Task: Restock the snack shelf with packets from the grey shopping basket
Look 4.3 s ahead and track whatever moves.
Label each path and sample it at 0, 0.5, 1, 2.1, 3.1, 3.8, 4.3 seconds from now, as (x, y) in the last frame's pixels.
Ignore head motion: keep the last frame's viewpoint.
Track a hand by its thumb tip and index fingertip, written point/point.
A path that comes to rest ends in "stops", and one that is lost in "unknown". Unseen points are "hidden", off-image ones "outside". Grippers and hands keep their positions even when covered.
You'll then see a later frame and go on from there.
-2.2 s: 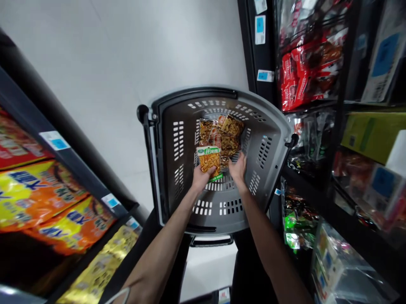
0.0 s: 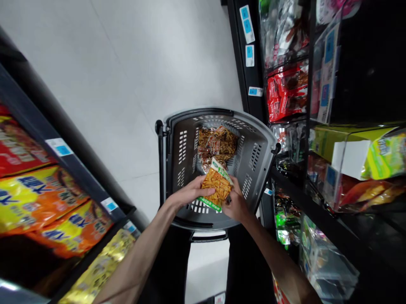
green-labelled snack packet: (216, 187) (217, 195) (208, 183) (193, 195) hidden hidden hidden
left hand: (215, 191)/(220, 183) (218, 203)/(222, 193) (208, 192)/(210, 187) (199, 199)/(197, 190) unknown
right hand: (223, 198)/(218, 184) (227, 172)/(229, 173) (210, 151)/(210, 145) (225, 173)/(228, 167) unknown

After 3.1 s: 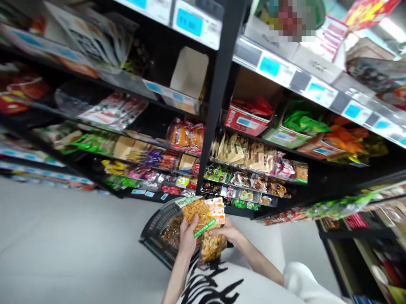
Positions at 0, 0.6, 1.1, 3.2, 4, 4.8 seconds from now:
green-labelled snack packet: (198, 215) (249, 238) (273, 232) (300, 173) (305, 173) (305, 173)
bunch of orange-labelled snack packets: (214, 231) (257, 224) (274, 245) (289, 223) (286, 220) (288, 219)
left hand: (197, 215)/(194, 208) (250, 229)/(247, 225) (277, 231)/(269, 232) (293, 227)/(286, 219) (290, 223)/(284, 216) (281, 210)/(273, 209)

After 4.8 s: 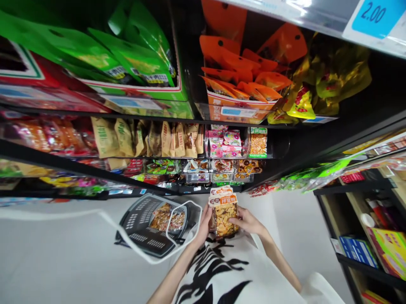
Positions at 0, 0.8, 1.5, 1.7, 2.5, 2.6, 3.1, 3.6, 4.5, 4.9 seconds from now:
clear packet of golden snacks: hidden hidden hidden hidden (273, 161) (279, 152) (276, 139) (275, 145) hidden hidden
left hand: (211, 206)/(214, 200) (217, 214)/(212, 203) (219, 215)/(214, 206) stops
right hand: (229, 222)/(225, 210) (235, 207)/(231, 196) (226, 222)/(225, 201) (232, 213)/(226, 201) (268, 168)/(275, 154) (274, 156)/(280, 145) (269, 138)/(280, 133) (278, 139)/(278, 136) (272, 142)/(269, 141) (274, 145)/(270, 141)

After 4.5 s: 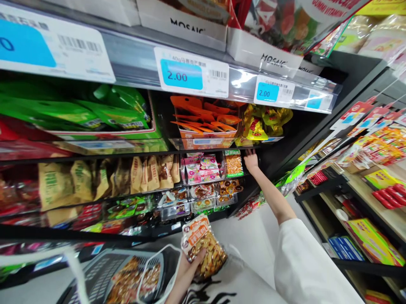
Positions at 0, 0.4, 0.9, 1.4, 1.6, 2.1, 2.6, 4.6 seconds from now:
bunch of orange-labelled snack packets: (204, 247) (204, 245) (205, 243) (202, 239) (203, 238) (207, 235) (207, 237) (212, 237)
clear packet of golden snacks: hidden hidden (245, 159) (248, 202) (223, 237) (216, 241) (218, 241) (225, 231)
left hand: (205, 247)/(198, 239) (205, 244)/(199, 236) (207, 245)/(199, 236) (204, 238)/(195, 230) (208, 238)/(199, 229) (206, 239)/(203, 229) (206, 236)/(205, 226) (204, 244)/(200, 231)
right hand: (246, 159)/(243, 158) (247, 162)/(244, 159) (248, 161)/(248, 152) (249, 198)/(251, 185) (227, 235)/(229, 221) (219, 235)/(222, 216) (220, 236)/(223, 222) (220, 231)/(224, 219)

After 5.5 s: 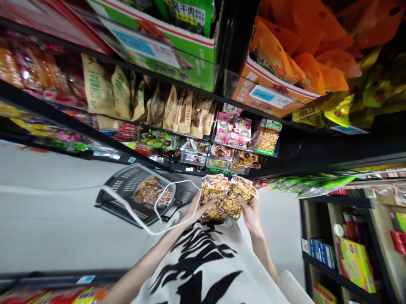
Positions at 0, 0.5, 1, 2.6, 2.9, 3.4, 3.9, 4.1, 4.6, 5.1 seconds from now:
bunch of orange-labelled snack packets: (214, 199) (215, 199) (216, 199) (216, 200) (217, 200) (214, 196) (216, 199) (214, 198) (217, 201) (223, 203)
clear packet of golden snacks: (237, 198) (259, 206) (249, 205) (239, 197) (232, 202) (241, 199) (235, 201) (267, 214) hidden hidden
left hand: (214, 200)/(210, 189) (215, 200)/(209, 188) (217, 200)/(209, 189) (217, 199)/(217, 198) (213, 197)/(218, 194) (211, 194)/(212, 197) (214, 199)/(214, 194) (211, 198)/(211, 194) (211, 198)/(216, 193) (213, 203)/(218, 203)
right hand: (239, 197)/(240, 190) (259, 200)/(253, 200) (247, 200)/(242, 194) (240, 198)/(237, 195) (231, 201)/(232, 193) (246, 198)/(248, 191) (236, 200)/(239, 194) (262, 201)/(261, 195) (223, 201)/(232, 191) (233, 204)/(234, 196)

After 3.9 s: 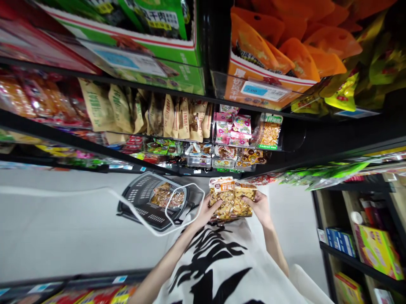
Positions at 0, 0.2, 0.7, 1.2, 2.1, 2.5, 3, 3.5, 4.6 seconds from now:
bunch of orange-labelled snack packets: (223, 200) (222, 199) (225, 202) (231, 203) (227, 199) (228, 196) (247, 195) (248, 197) (234, 204)
clear packet of golden snacks: (242, 200) (276, 211) hidden hidden hidden hidden hidden hidden hidden
left hand: (222, 200)/(221, 195) (219, 199)/(218, 195) (219, 200)/(223, 194) (220, 204)/(226, 203) (221, 199)/(208, 180) (209, 192)/(207, 182) (200, 188)/(204, 192) (210, 187)/(216, 184) (233, 201)/(233, 190)
right hand: (243, 199)/(246, 193) (270, 198)/(268, 192) (231, 202)/(238, 190) (241, 203)/(241, 195) (244, 202)/(240, 195) (246, 197)/(244, 190) (250, 196)/(243, 196) (251, 195)/(244, 193) (233, 203)/(238, 189)

